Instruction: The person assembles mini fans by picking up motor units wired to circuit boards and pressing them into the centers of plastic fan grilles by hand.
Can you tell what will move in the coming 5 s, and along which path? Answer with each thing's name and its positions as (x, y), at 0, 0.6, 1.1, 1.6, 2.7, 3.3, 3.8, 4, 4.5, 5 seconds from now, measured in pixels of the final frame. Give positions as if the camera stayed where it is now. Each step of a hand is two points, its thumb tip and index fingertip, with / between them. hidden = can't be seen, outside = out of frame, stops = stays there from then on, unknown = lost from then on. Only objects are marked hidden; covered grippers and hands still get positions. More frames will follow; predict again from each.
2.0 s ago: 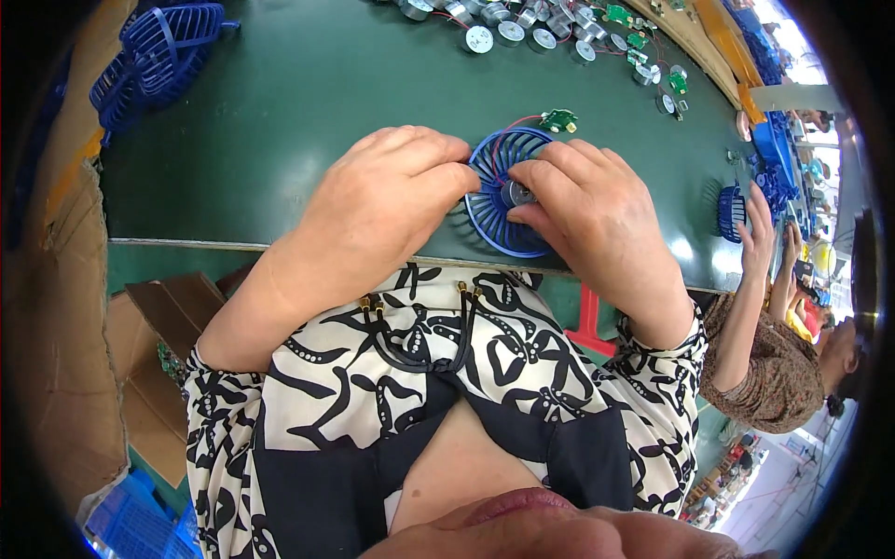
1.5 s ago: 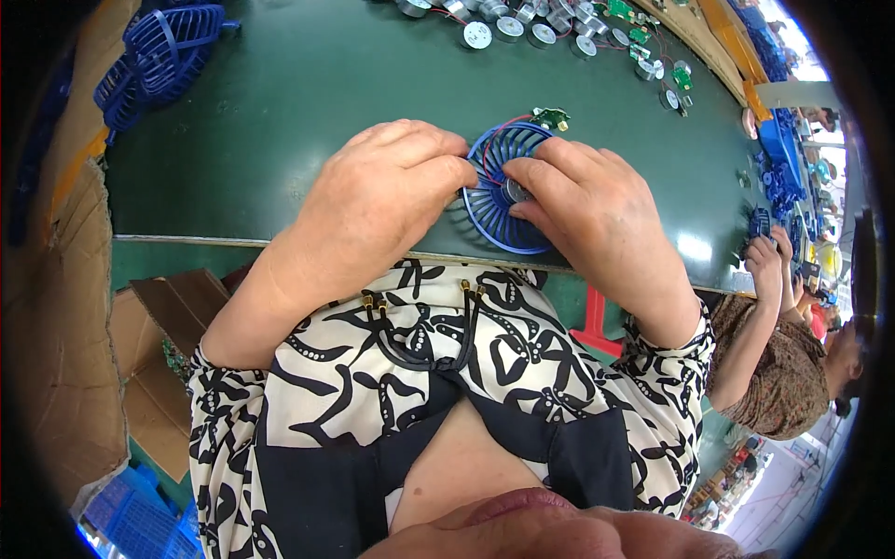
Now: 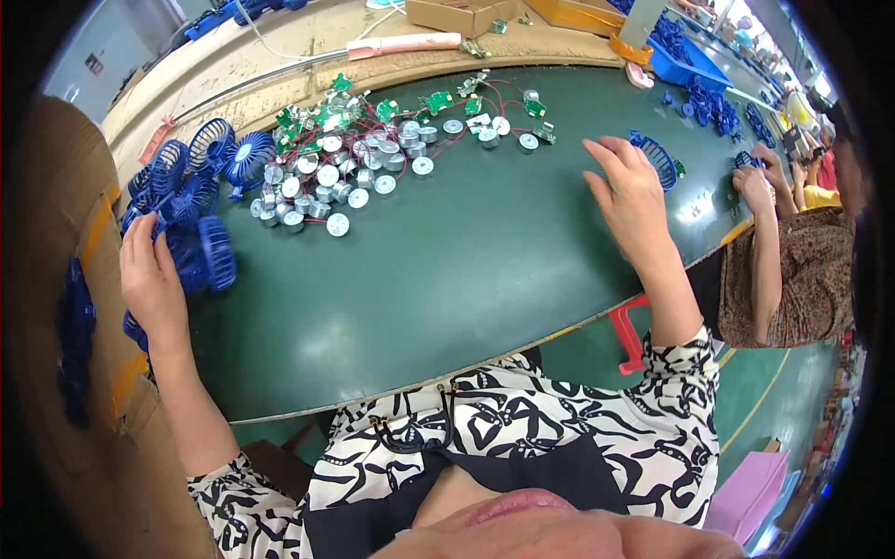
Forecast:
blue fan grille: hidden hidden (213, 227) (215, 247) (228, 263) (326, 306) (295, 270) (369, 287) (389, 292) (398, 284)
silver motor wired to circuit board: (488, 137) (488, 137) (547, 103) hidden hidden hidden hidden hidden hidden (526, 205)
left hand: (153, 240)/(146, 214) (209, 219)/(208, 199) (200, 229)/(191, 200) (199, 250)/(192, 219) (201, 249)/(201, 237) (294, 276)/(287, 274) (259, 256)/(252, 254) (332, 265)/(324, 259) (351, 324)/(360, 262) (373, 334)/(369, 276)
right hand: (588, 178)/(588, 147) (485, 104)/(497, 108) (549, 66)/(543, 76) (452, 216)/(455, 209) (445, 220)/(447, 211) (436, 203)/(446, 196) (443, 184)/(442, 178) (451, 180)/(452, 172) (481, 187)/(488, 180) (502, 184)/(513, 174)

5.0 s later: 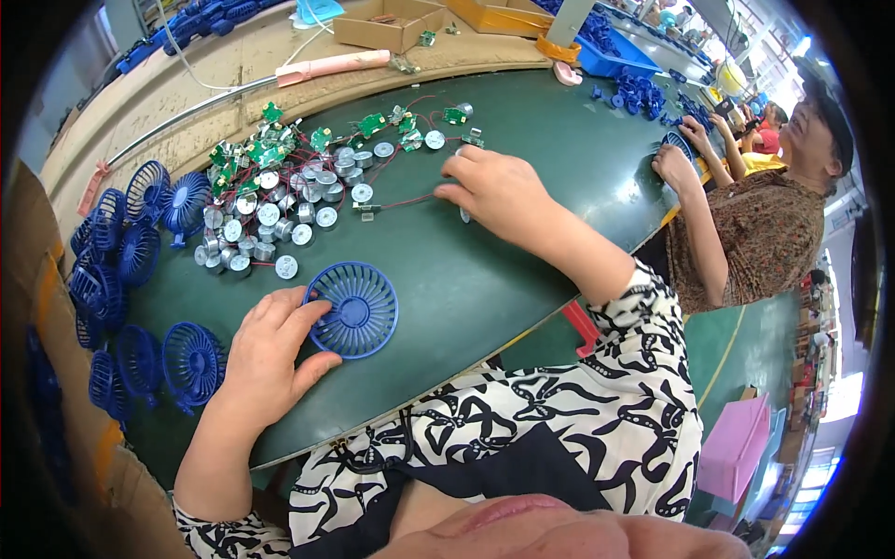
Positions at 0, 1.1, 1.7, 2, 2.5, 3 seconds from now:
blue fan grille: (350, 310) (395, 303) (394, 307) (390, 311) (466, 221) (583, 168)
silver motor wired to circuit board: (466, 214) (391, 314) (355, 343) (399, 305) (467, 245) hidden
left hand: (334, 365)/(321, 308) (346, 346)/(351, 325) (336, 358)/(339, 339) (344, 352)/(349, 333) (426, 511)/(436, 488) (262, 525)/(253, 483)
right hand: (439, 195)/(448, 183) (414, 321)/(400, 296) (386, 336)/(380, 314) (416, 368)/(381, 323) (475, 275)/(461, 239) (565, 202)/(574, 155)

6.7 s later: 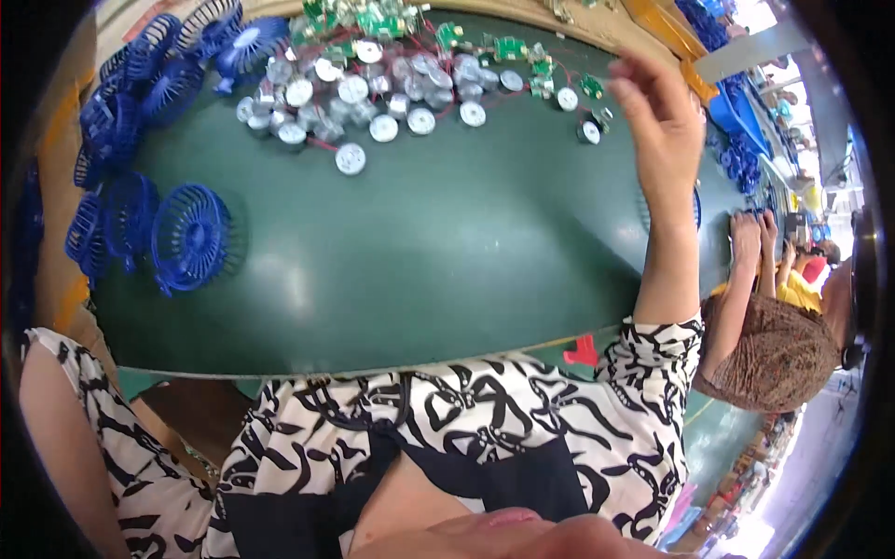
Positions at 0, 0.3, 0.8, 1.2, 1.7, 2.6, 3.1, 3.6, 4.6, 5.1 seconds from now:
blue fan grille: (190, 236) (190, 236) (190, 236) (194, 231) (315, 246) (409, 286) (409, 285) (435, 269) (697, 214) (697, 214)
blue fan grille: (129, 215) (129, 215) (129, 215) (129, 215) (129, 215) (129, 215) (129, 215) (129, 215) (411, 300) (407, 312)
silver motor wired to circuit board: (566, 99) (558, 95) (603, 73) (580, 211) (574, 197) (391, 300) (385, 297) (405, 282) hidden hidden
silver motor wired to circuit board: (590, 133) (590, 133) (590, 133) (590, 133) (590, 133) (590, 133) (590, 133) (590, 133) (587, 126) (445, 306)
right hand: (610, 85)/(615, 53) (555, 104)/(564, 83) (576, 82)/(583, 73) (573, 207)/(571, 192) (549, 212)/(564, 193) (417, 309)/(394, 280) (402, 320)/(402, 279) (449, 327)/(413, 282) (575, 133)/(585, 119) (459, 311)/(457, 272)

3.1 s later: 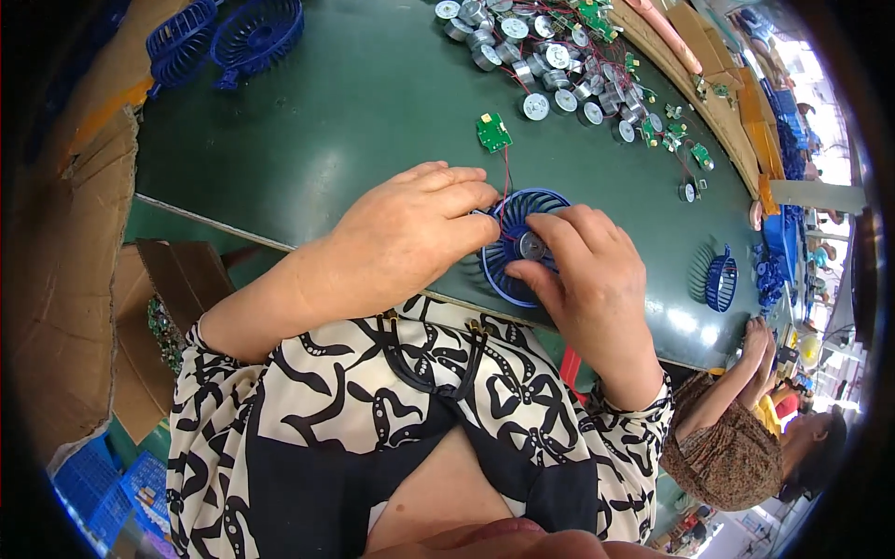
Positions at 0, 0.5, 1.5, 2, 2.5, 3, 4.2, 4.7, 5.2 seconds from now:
blue fan grille: (531, 247) (544, 251) (738, 315) stops
blue fan grille: (257, 34) (257, 34) (536, 260) (539, 269) (535, 270) (537, 263) (722, 251) (727, 250) (715, 302)
blue fan grille: hidden hidden hidden hidden hidden hidden (294, 77) (303, 93) (303, 93)
blue fan grille: (180, 41) (180, 41) (180, 41) (180, 41) (180, 41) (180, 41) (296, 28) (280, 13) (291, 15)
silver motor wired to circuit board: (687, 191) (687, 191) (690, 197) (584, 277) (535, 270) (539, 263) hidden hidden hidden
left hand: (465, 245)/(484, 230) (449, 225)/(475, 205) (459, 252)/(484, 241) (476, 262)/(488, 246) (474, 263)/(493, 249) (473, 258)/(494, 242) (280, 54)/(267, 10) (254, 16)/outside (246, 115)/(246, 60)
right hand: (512, 275)/(536, 238) (526, 301)/(531, 246) (674, 196)/(685, 190) (565, 289)/(586, 256) (527, 290)/(529, 252) (528, 293)/(532, 247) (705, 264)/(723, 250) (700, 238)/(714, 221) (702, 292)/(706, 276)

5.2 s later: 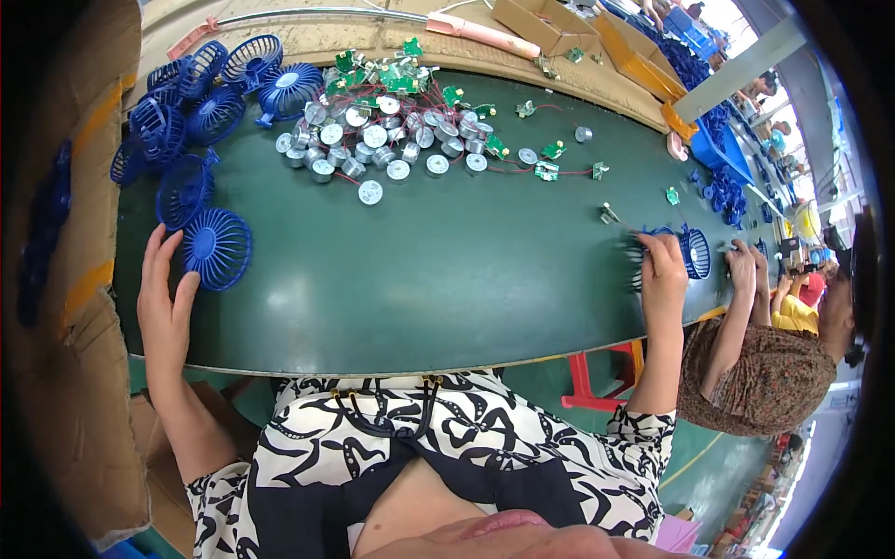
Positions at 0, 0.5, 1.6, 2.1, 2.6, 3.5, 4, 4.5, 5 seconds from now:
blue fan grille: (215, 249) (237, 239) (354, 262) (374, 281) (385, 300) (386, 303) (383, 308) (395, 307) (610, 170)
silver motor wired to circuit board: (527, 157) (527, 157) (594, 231) (572, 208) (590, 205) (385, 300) (375, 312) (385, 304) hidden
left hand: (184, 275)/(170, 233) (210, 286)/(201, 239) (284, 269)/(296, 245) (330, 321)/(336, 284) (335, 327)/(343, 302) (343, 331)/(345, 309) (343, 332)/(343, 310) (345, 328)/(350, 309) (185, 246)/(179, 214)
right hand: (647, 253)/(643, 236) (582, 191)/(583, 173) (628, 198)/(633, 199) (572, 205)/(586, 198) (588, 213)/(598, 200) (410, 314)/(386, 286) (410, 322)/(380, 300) (428, 358)/(389, 311) (596, 210)/(605, 174)

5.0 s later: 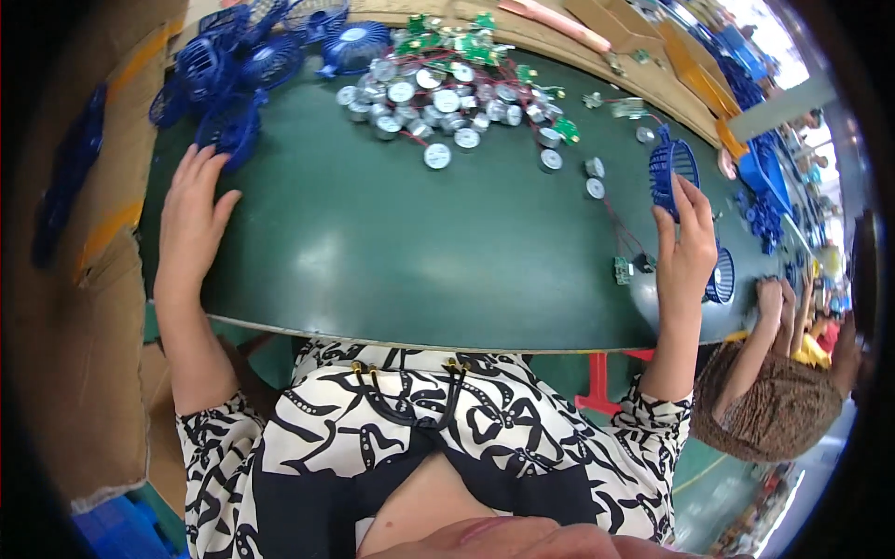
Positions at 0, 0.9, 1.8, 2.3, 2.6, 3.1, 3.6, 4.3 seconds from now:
blue fan grille: (673, 177) hidden (697, 220) stops
blue fan grille: (229, 131) (307, 179) (376, 230) (453, 284) (457, 288) (454, 293) (453, 291) (672, 236)
silver motor wired to circuit board: (594, 187) (586, 189) (579, 250) (581, 259) (529, 266) (462, 291) (452, 286) hidden
left hand: (225, 192)/(223, 158) (337, 243)/(336, 196) (341, 276)/(331, 260) (396, 306)/(403, 285) (400, 301)/(410, 283) (407, 306)/(415, 287) (404, 303)/(411, 284) (326, 89)/(339, 60)
right hand: (653, 214)/(668, 180) (644, 200)/(648, 195) (563, 260)/(575, 235) (574, 269)/(586, 250) (521, 283)/(533, 252) (469, 311)/(459, 280) (459, 355)/(449, 293) (657, 257)/(668, 234)

